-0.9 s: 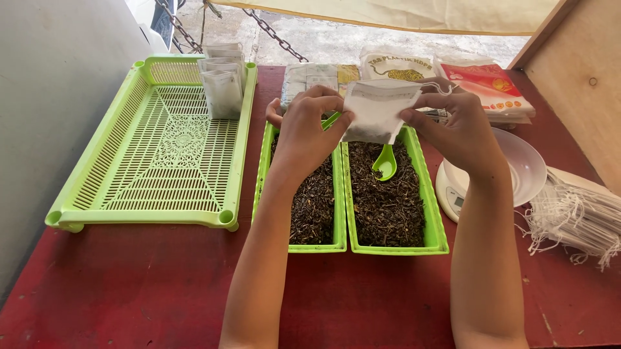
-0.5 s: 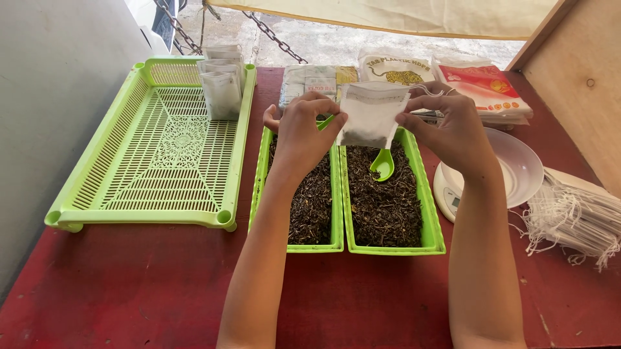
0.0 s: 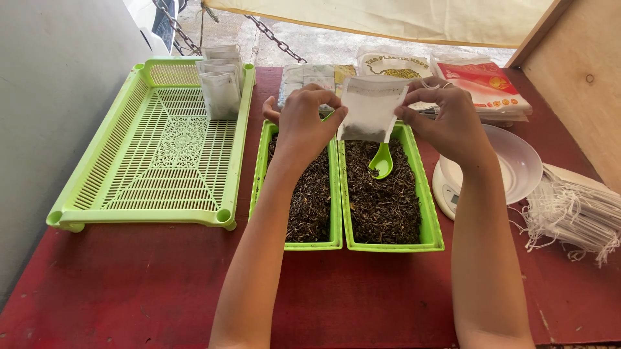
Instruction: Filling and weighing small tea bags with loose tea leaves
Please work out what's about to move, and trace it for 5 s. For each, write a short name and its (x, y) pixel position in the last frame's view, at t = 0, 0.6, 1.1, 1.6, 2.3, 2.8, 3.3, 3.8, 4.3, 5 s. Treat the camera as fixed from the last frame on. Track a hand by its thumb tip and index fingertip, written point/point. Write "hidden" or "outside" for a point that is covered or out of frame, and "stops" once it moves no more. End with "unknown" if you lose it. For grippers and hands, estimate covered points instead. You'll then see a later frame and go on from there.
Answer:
white tea bag with loose leaves: (370, 111) (432, 98) (498, 103) (515, 120) (502, 130) (498, 130) (496, 129) (496, 129) (495, 129) (503, 128)
left hand: (346, 111)/(346, 112) (403, 96)/(401, 98) (472, 93)/(467, 95) (484, 111)/(487, 114) (472, 121)/(475, 127) (470, 122)/(470, 125) (466, 122)/(463, 116) (460, 121)/(454, 117) (473, 126)/(471, 119) (480, 120)/(480, 120)
right hand: (397, 113)/(404, 111) (458, 104)/(461, 105) (524, 112)/(528, 114) (539, 128)/(542, 128) (523, 134)/(523, 133) (518, 135)/(519, 134) (532, 135)/(528, 131) (540, 137)/(534, 133) (517, 138)/(516, 128) (524, 133)/(524, 133)

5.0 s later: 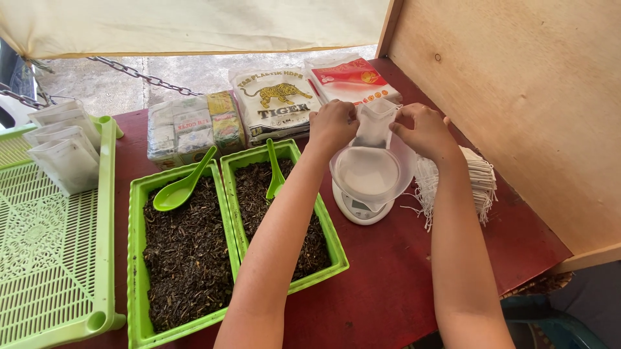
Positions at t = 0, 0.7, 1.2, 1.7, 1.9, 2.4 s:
white tea bag with loose leaves: (375, 125) (326, 104) (189, 109) (85, 135) (62, 149) (45, 171)
left hand: (355, 122)/(355, 120) (303, 100)/(301, 100) (163, 109)/(163, 111) (55, 137)/(54, 140) (35, 149)/(32, 152) (9, 176)/(13, 175)
right hand: (392, 125)/(393, 125) (351, 101)/(355, 99) (218, 106)/(223, 107) (113, 129)/(118, 129) (90, 145)/(93, 142) (75, 163)/(70, 160)

